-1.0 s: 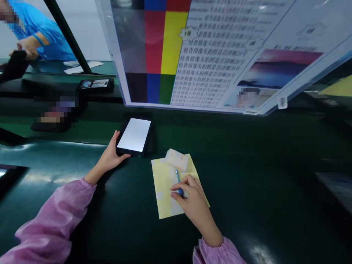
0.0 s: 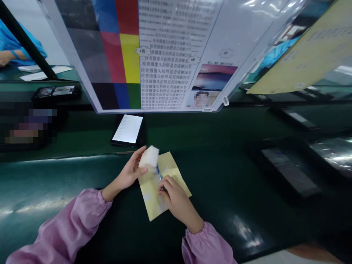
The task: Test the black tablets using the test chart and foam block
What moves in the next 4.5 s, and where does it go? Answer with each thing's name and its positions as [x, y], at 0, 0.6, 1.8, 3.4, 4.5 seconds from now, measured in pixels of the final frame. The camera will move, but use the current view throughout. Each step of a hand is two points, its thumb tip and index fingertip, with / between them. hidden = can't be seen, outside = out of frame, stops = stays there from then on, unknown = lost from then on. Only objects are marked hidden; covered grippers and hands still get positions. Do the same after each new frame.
black tablet: [29, 126] [29, 126] [29, 126] [76, 118] [91, 204]
white foam block: [149, 158] [148, 178] [141, 178] [178, 174] [178, 174]
blue pen: [160, 176] [155, 170] stops
left hand: [147, 167]/[146, 148] [145, 185]/[150, 167] [146, 181]/[137, 168] [79, 138]/[77, 139] [68, 244]/[77, 221]
right hand: [163, 189]/[160, 193] [158, 183]/[160, 187] [149, 180]/[152, 177] [128, 187]/[116, 194] [119, 207]/[128, 163]

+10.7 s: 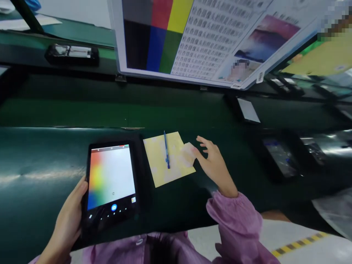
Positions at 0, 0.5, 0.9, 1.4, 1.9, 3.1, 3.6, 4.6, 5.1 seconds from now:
white foam block: [189, 153] [191, 152] [147, 132] [118, 130] [118, 130] [120, 132] [119, 132] [128, 128] [127, 132]
right hand: [191, 147]/[194, 137] [182, 158]/[191, 144] [151, 139]/[154, 124] [124, 139]/[121, 127] [120, 139]/[119, 128] [120, 142]/[119, 132] [120, 142]/[117, 132] [127, 136]/[133, 124] [130, 136]/[126, 124]

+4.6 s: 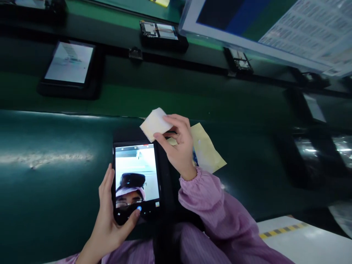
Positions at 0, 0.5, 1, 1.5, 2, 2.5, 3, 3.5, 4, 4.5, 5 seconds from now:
black tablet: [136, 180] [134, 179] [134, 179] [136, 177] [141, 180] [141, 182] [143, 188] [145, 183] [149, 193] [144, 192] [129, 196]
white foam block: [156, 124] [155, 129] [156, 134] [158, 133] [158, 134] [198, 146] [207, 147] stops
right hand: [155, 134]/[162, 119] [159, 134]/[157, 120] [162, 140]/[155, 131] [164, 140]/[157, 133] [165, 140]/[157, 133] [202, 138]/[198, 126] [153, 150]/[146, 146] [162, 147]/[155, 145] [156, 151]/[148, 141] [153, 158]/[146, 159] [139, 157]/[132, 152]

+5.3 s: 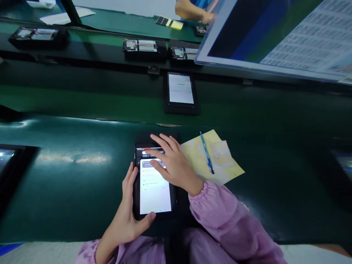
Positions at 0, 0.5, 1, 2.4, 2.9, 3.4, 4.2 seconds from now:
black tablet: [156, 181] [155, 180] [152, 172] [148, 85] stops
black tablet: [180, 89] [180, 89] [180, 89] [180, 89] [170, 142] [161, 184] [156, 190]
right hand: [151, 161]/[146, 153] [193, 170]/[189, 160] [179, 182]/[177, 160] unknown

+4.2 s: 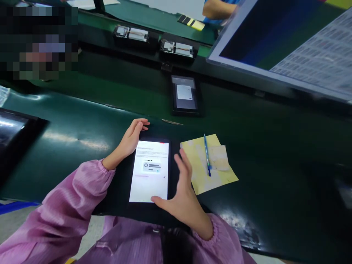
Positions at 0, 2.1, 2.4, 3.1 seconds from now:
black tablet: [150, 172] [159, 143] [159, 169] [152, 172]
left hand: [141, 120]/[147, 122] [138, 119]/[140, 130] [143, 126]/[138, 132] [130, 125]/[133, 138]

